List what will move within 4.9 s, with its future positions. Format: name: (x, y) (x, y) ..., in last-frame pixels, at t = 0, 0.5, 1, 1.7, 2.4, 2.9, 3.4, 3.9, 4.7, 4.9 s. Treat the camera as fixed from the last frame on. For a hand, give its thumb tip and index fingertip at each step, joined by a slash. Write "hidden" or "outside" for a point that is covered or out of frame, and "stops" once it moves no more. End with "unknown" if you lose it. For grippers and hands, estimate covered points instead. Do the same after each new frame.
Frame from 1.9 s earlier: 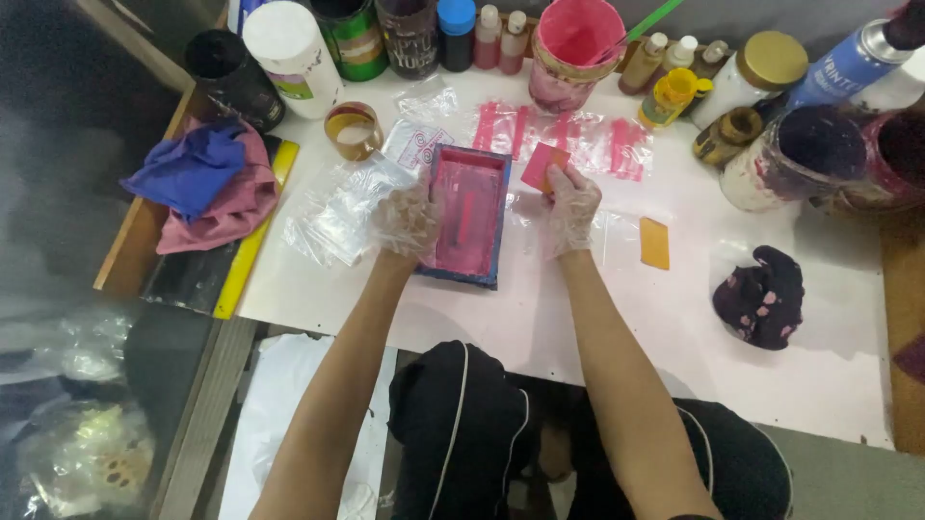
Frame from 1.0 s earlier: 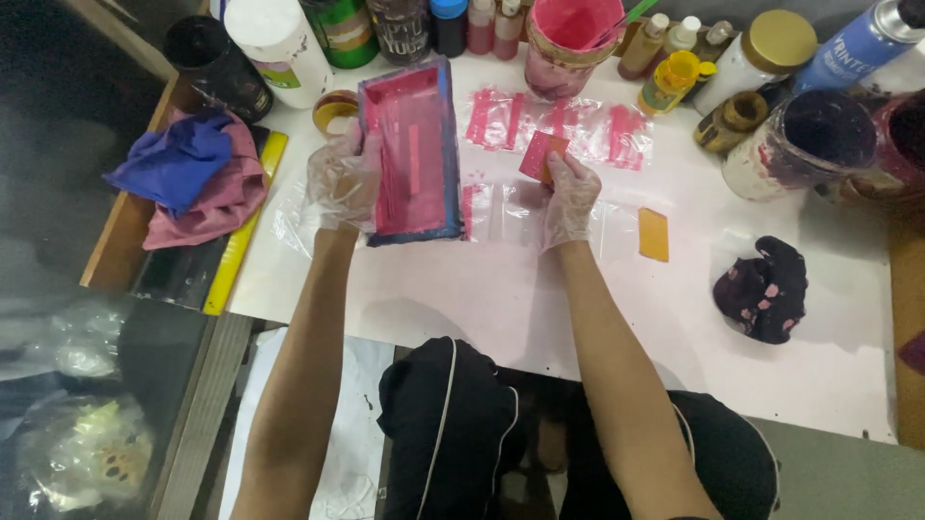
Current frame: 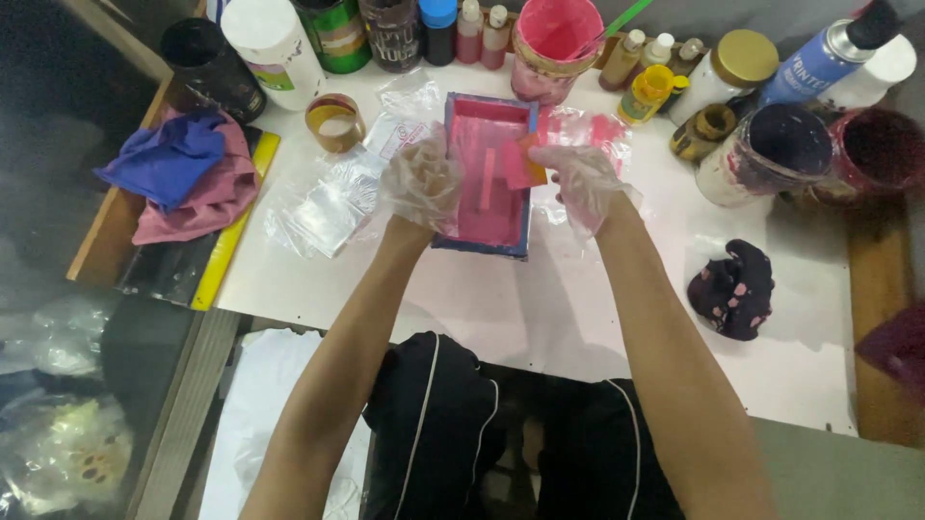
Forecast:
blue screen printing frame with pink ink: (486, 176) (503, 177) (507, 217) (519, 175) (543, 172) (542, 174) (540, 179) (546, 177) stops
orange squeegee coated in pink ink: (525, 163) (534, 167) (545, 149) (563, 119) stops
clear plastic strip with pink stripes: (552, 220) hidden hidden hidden (467, 208) (467, 208) (463, 205) (466, 206) (482, 208) (482, 207)
left hand: (445, 144)/(439, 140) (472, 150)/(462, 147) (476, 161)/(463, 158) (503, 143)/(488, 142) (435, 193)/(436, 194) (440, 219)/(437, 217) (433, 203)/(434, 208) (429, 198)/(435, 199) (472, 219)/(458, 190) (483, 206)/(460, 190)
right hand: (525, 149)/(545, 149) (528, 167)/(540, 170) (539, 157)/(550, 145) (556, 154)/(559, 174) (574, 153)/(579, 167) (572, 155)/(579, 169) (565, 154)/(574, 167) (569, 157)/(582, 168) (579, 158)/(590, 170) (579, 161)/(589, 171)

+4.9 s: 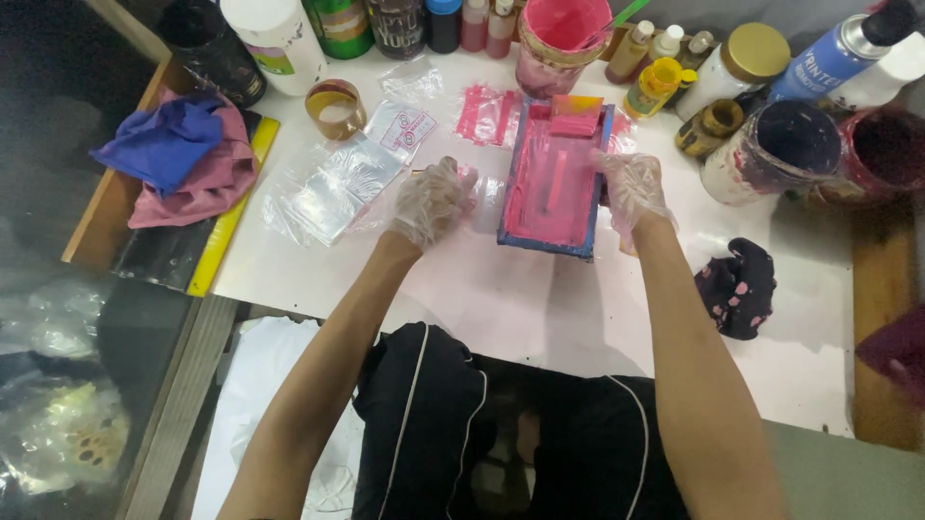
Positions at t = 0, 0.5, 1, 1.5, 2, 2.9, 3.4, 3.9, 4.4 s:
blue screen printing frame with pink ink: (555, 176) (557, 176) (559, 176) (553, 176) (540, 170) (542, 201) (537, 203) (589, 175) (498, 190)
orange squeegee coated in pink ink: (575, 116) (575, 116) (575, 116) (575, 116) (575, 116) (589, 155) (574, 177) (656, 118) (540, 144)
clear plastic strip with pink stripes: (484, 201) (488, 204) (491, 206) (586, 223) stops
left hand: (485, 200)/(463, 183) (488, 215)/(465, 185) (486, 202)/(471, 185) (477, 156)/(461, 166) (507, 144)/(510, 119) (500, 156)/(487, 147) (525, 153)/(512, 158) (554, 148)/(554, 125) (466, 176)/(462, 152)
right hand: (584, 157)/(594, 168) (583, 158)/(594, 168) (582, 156)/(593, 163) (581, 156)/(591, 165) (568, 143)/(573, 157) (592, 152)/(597, 137) (577, 175)/(574, 164) (662, 113)/(647, 98) (552, 146)/(547, 147)

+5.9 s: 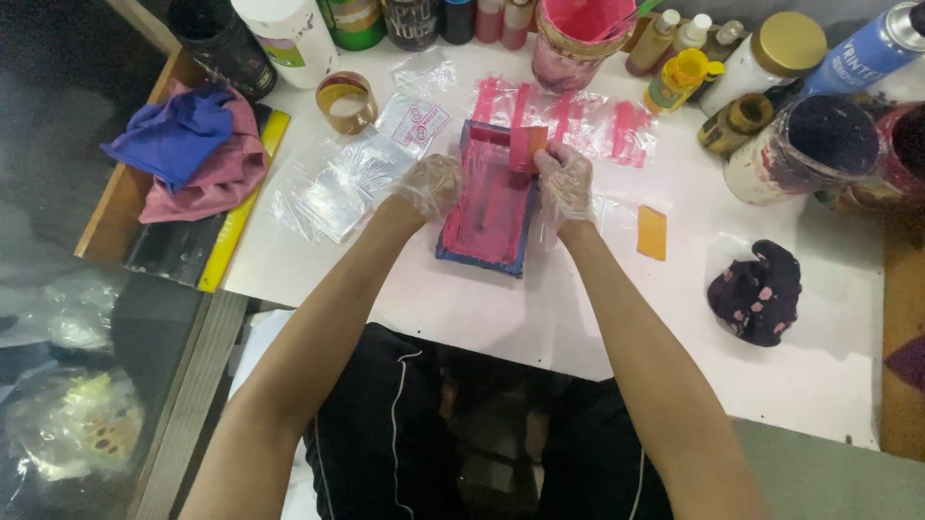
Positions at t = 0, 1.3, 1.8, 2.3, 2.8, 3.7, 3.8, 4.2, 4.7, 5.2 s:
orange squeegee coated in pink ink: (529, 149) (528, 155) (528, 155) (524, 157) (522, 155) (522, 157) (523, 154) (520, 154) (485, 172) (513, 162)
left hand: (459, 180)/(458, 151) (466, 196)/(464, 171) (461, 193)/(455, 162) (465, 193)/(461, 186) (467, 187)/(474, 145) (452, 177)/(467, 141) (426, 160)/(450, 131) (464, 190)/(475, 144) stops
right hand: (531, 147)/(528, 149) (533, 151)/(531, 153) (536, 153)/(534, 155) (531, 160)/(533, 158) (527, 157)/(527, 152) (522, 154)/(522, 153) (522, 150)/(523, 153) (525, 159)/(530, 158) (502, 179)/(506, 177) (510, 167)/(519, 164)

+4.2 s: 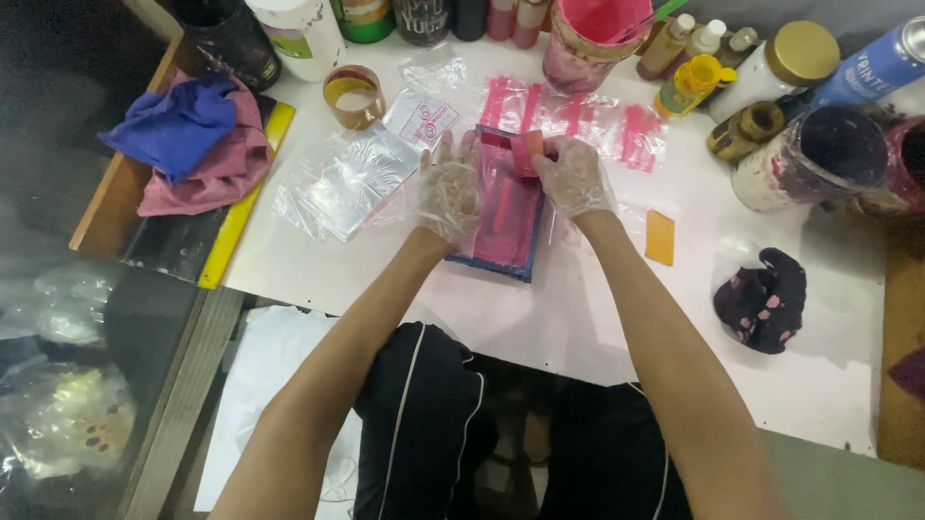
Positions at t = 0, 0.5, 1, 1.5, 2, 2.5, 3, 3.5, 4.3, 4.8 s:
orange squeegee coated in pink ink: (528, 153) (491, 170) (521, 161) (496, 151) (498, 194) (516, 180) (501, 201) (500, 237) (498, 202) (511, 192)
left hand: (470, 189)/(483, 142) (478, 190)/(479, 140) (478, 189)/(482, 140) (470, 188)/(481, 140) (472, 192)/(482, 139) (473, 193)/(482, 141) (478, 191)/(485, 141) (475, 188)/(483, 142) (489, 185)/(482, 141) (487, 188)/(482, 139)
right hand: (532, 159)/(537, 158) (507, 178)/(512, 176) (518, 166)/(527, 164) (520, 150)/(516, 149) (513, 203)/(516, 181) (518, 193)/(521, 186) (509, 216)/(515, 210) (504, 243)/(508, 240) (508, 201)/(512, 202) (520, 194)/(525, 194)

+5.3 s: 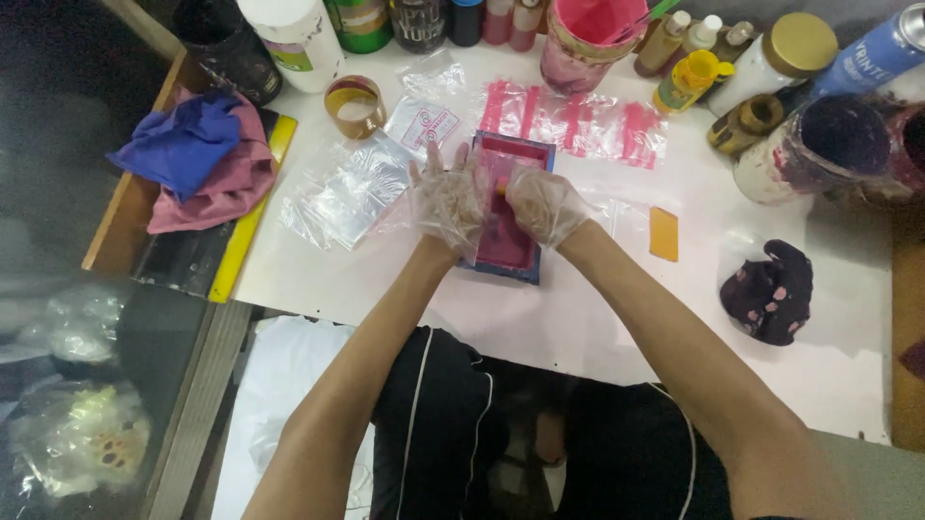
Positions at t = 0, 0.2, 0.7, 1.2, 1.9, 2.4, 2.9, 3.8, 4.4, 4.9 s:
orange squeegee coated in pink ink: (503, 192) (502, 217) (509, 208) (501, 186) (502, 167) (498, 218) (507, 192) (499, 253) (512, 144) (518, 145)
left hand: (495, 197)/(482, 149) (488, 179)/(479, 148) (485, 179)/(477, 150) (485, 180)/(476, 152) (490, 180)/(482, 150) (489, 181)/(481, 152) (492, 181)/(483, 149) (486, 187)/(481, 149) (483, 182)/(478, 150) (472, 152)/(469, 169)
right hand: (510, 198)/(514, 195) (511, 224)/(513, 217) (518, 201)/(525, 192) (512, 189)/(518, 187) (512, 170)/(517, 168) (514, 222)/(517, 212) (515, 180)/(518, 177) (502, 245)/(506, 235) (519, 142)/(529, 135) (581, 161)/(591, 127)

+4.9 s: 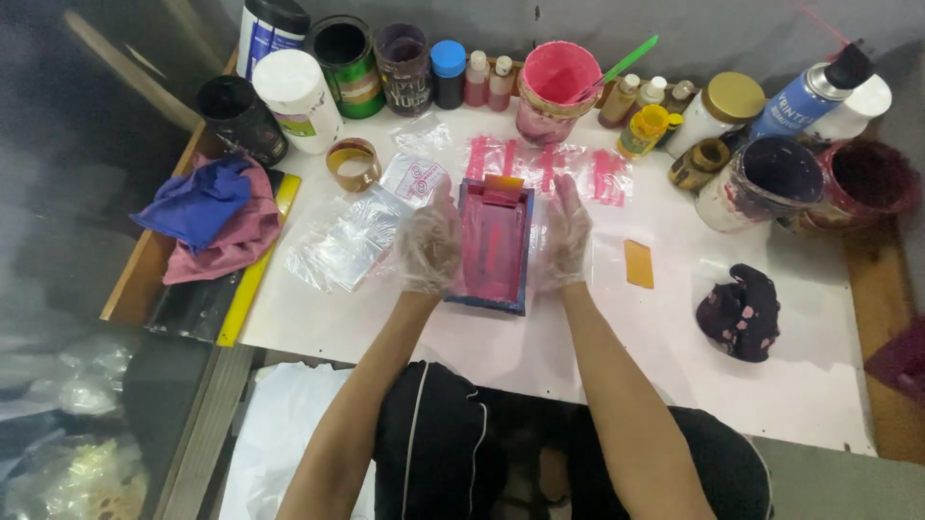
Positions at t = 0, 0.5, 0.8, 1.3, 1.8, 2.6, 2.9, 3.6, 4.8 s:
blue screen printing frame with pink ink: (490, 247) (487, 245) (483, 244) (432, 165) (481, 146) (501, 160) (503, 160) (502, 165) (540, 196)
clear plastic strip with pink stripes: (542, 251) (542, 251) (542, 251) (542, 251) (526, 254) (519, 261) (520, 260) (515, 266) (537, 274)
left hand: (459, 198)/(458, 212) (457, 226)/(455, 235) (464, 228)/(457, 233) (393, 155)/(391, 166) (426, 130)/(427, 147) (449, 142)/(447, 164) (451, 150)/(448, 167) (454, 148)/(450, 170) (503, 178)/(495, 184)
right hand: (556, 201)/(561, 172) (547, 203)/(550, 178) (550, 201)/(548, 186) (564, 205)/(566, 170) (513, 199)/(516, 200) (513, 202)/(515, 197) (542, 225)/(541, 217) (501, 208)/(495, 183) (582, 205)/(584, 210)

